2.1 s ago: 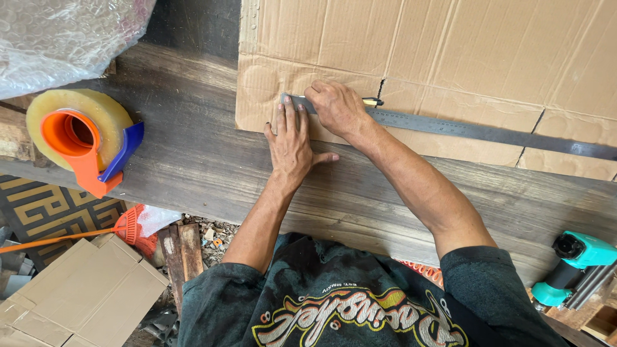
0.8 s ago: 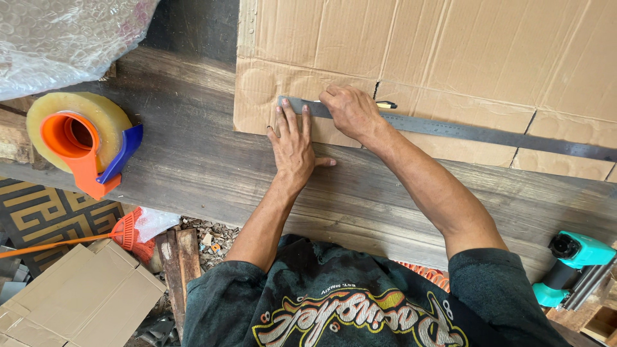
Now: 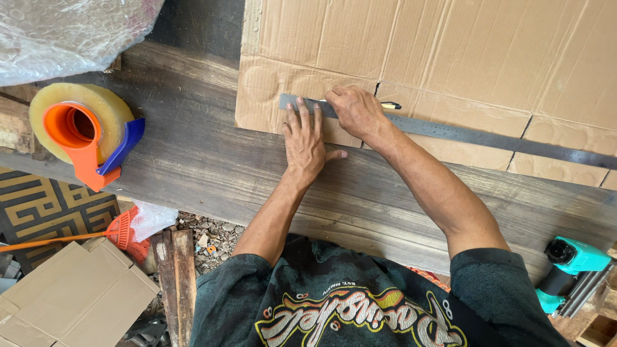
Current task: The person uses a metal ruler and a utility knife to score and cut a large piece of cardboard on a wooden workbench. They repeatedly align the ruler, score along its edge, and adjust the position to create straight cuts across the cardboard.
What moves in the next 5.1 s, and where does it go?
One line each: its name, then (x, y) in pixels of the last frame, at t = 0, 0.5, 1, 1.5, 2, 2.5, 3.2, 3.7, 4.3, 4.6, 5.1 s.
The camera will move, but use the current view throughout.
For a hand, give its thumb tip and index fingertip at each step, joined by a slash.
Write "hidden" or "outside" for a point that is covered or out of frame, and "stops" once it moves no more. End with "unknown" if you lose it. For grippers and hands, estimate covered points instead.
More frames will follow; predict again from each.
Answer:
long metal ruler: (478, 137) (478, 140) (480, 142) (483, 142) (490, 143) stops
yellow and black utility knife: (383, 105) (383, 106) (387, 109) (390, 109) (397, 109) (404, 112) (408, 113) (411, 114) (418, 116) stops
left hand: (348, 158)/(315, 106) (348, 163)/(325, 113) (354, 163)/(329, 115) (352, 155)/(327, 111) (364, 154)/(329, 114) (372, 161)/(334, 113) (378, 173)/(345, 115) (375, 149)/(342, 115) (371, 146)/(342, 113) stops
right hand: (337, 102)/(335, 105) (336, 103)/(336, 106) (341, 106)/(340, 106) (344, 106)/(342, 105) (355, 106)/(351, 106) (362, 107)/(357, 107) (365, 109)/(360, 109) (369, 109)/(364, 109) (375, 110)/(370, 110) stops

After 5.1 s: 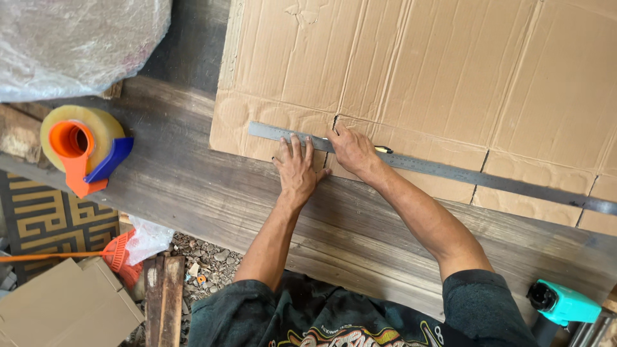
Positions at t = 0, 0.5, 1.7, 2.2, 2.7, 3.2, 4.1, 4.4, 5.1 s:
long metal ruler: (445, 172) (441, 168) (438, 164) (442, 164) (441, 166) (444, 170) (445, 177) (429, 189) (412, 204)
yellow and black utility knife: (376, 148) (382, 151) (381, 153) (390, 153) (394, 157) (394, 161) (415, 165) (400, 176) (388, 195)
left hand: (332, 171)/(308, 141) (331, 173)/(308, 140) (330, 197)/(322, 150) (325, 196)/(322, 148) (320, 209)/(327, 152) (332, 187)/(328, 152) (330, 186)/(324, 154) (316, 200)/(309, 167) (300, 215)/(292, 183)
right hand: (335, 141)/(332, 140) (342, 143)/(341, 144) (343, 147)/(342, 147) (351, 148)/(350, 148) (355, 150)/(354, 150) (350, 153)/(352, 149) (379, 140)/(381, 140) (362, 153)/(365, 153) (344, 177)/(348, 170)

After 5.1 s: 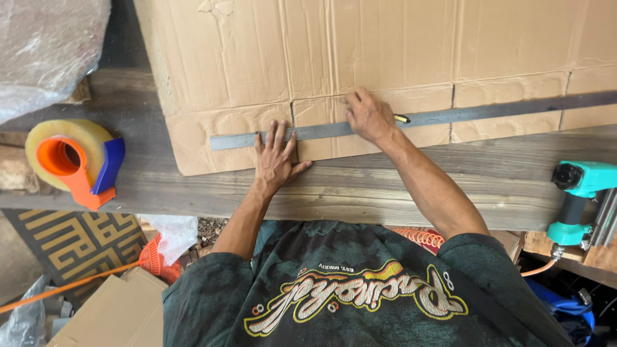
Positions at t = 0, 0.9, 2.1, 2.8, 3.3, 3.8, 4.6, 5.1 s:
yellow and black utility knife: (395, 118) (359, 146) (359, 117) (366, 115) (372, 116) (384, 115) (392, 117) (393, 115)
left hand: (313, 164)/(294, 135) (320, 171)/(297, 136) (324, 177)/(304, 136) (329, 180)/(304, 136) (330, 173)/(308, 135) (331, 175)/(308, 136) (332, 170)/(308, 136) (342, 177)/(325, 136)
right hand: (346, 113)/(348, 104) (311, 144)/(311, 130) (308, 126)/(312, 127) (315, 125)/(319, 127) (322, 125)/(325, 125) (333, 125)/(335, 125) (343, 125)/(346, 125) (343, 124)/(346, 124)

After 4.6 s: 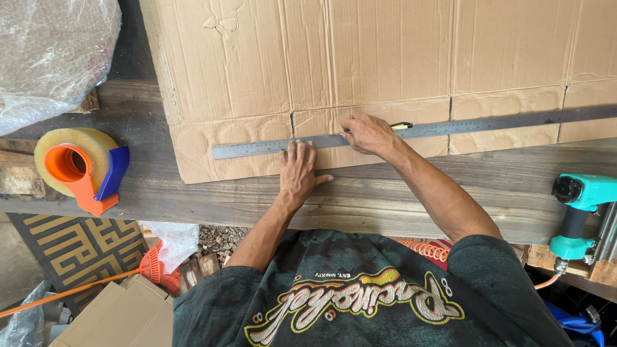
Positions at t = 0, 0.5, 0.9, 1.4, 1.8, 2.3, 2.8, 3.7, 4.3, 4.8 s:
long metal ruler: (420, 130) (421, 130) (422, 129) (421, 130) (422, 130) (426, 130) (427, 130) (436, 132) stops
yellow and black utility knife: (393, 127) (394, 126) (393, 124) (391, 123) (390, 121) (391, 123) (404, 124) (422, 124) (427, 124) (440, 123)
left hand: (334, 179)/(311, 145) (344, 186)/(327, 145) (345, 186)/(327, 143) (349, 191)/(331, 143) (355, 186)/(332, 143) (361, 182)/(336, 139) (364, 176)/(337, 139) (376, 180)/(354, 142) (381, 181)/(364, 144) (389, 183)/(369, 143)
right hand: (345, 135)/(348, 135) (345, 135)/(348, 135) (344, 134)/(347, 134) (343, 133)/(344, 133) (342, 133)/(344, 133) (343, 134)/(344, 133) (356, 132)/(356, 133) (374, 133)/(374, 133) (379, 133)/(380, 134) (392, 131)/(392, 132)

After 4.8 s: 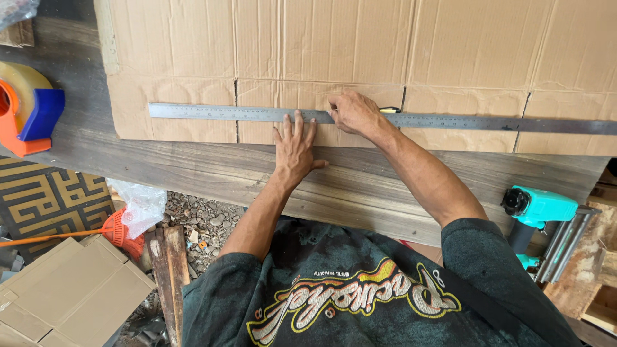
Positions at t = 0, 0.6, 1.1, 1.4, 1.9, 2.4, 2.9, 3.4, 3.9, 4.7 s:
long metal ruler: (384, 120) (384, 119) (384, 118) (382, 117) (381, 116) (382, 129) (392, 139) (398, 144) stops
yellow and black utility knife: (383, 110) (389, 111) (402, 113) (405, 113) (405, 119) (404, 141) (375, 136) (359, 131) stops
left hand: (328, 168)/(313, 123) (333, 171)/(325, 120) (336, 161)/(327, 120) (339, 162)/(326, 120) (337, 160)/(326, 120) (333, 152)/(324, 132) (328, 153)/(314, 138) (322, 156)/(308, 142) stops
right hand: (332, 112)/(335, 113) (339, 110)/(341, 112) (349, 112)/(352, 114) (354, 112)/(356, 113) (355, 112)/(357, 112) (353, 139)/(359, 123) (344, 152)/(354, 133) (344, 149)/(357, 139) stops

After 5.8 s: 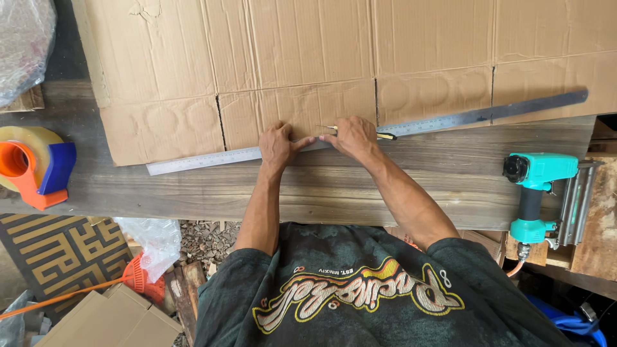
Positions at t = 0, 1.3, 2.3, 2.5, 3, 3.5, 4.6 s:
long metal ruler: (376, 132) (363, 185) (333, 146) (334, 143) (330, 151) (346, 142) (380, 149)
yellow and black utility knife: (366, 133) (350, 167) (335, 130) (337, 126) (334, 144) (366, 159) (388, 143)
large flattened cardboard sheet: (337, 54) (337, 54) (298, 61) (300, 58) (288, 72) (300, 82) (314, 86)
left hand: (313, 140)/(289, 139) (319, 150)/(299, 145) (239, 117)/(218, 116) (240, 113)/(237, 118) (248, 138)/(248, 144) (275, 142)/(265, 148) (377, 166)/(375, 147)
right hand: (323, 138)/(337, 134) (323, 157)/(336, 167) (309, 131)/(346, 117) (310, 127)/(346, 116) (317, 137)/(330, 147) (358, 158)/(361, 156) (376, 141)/(379, 135)

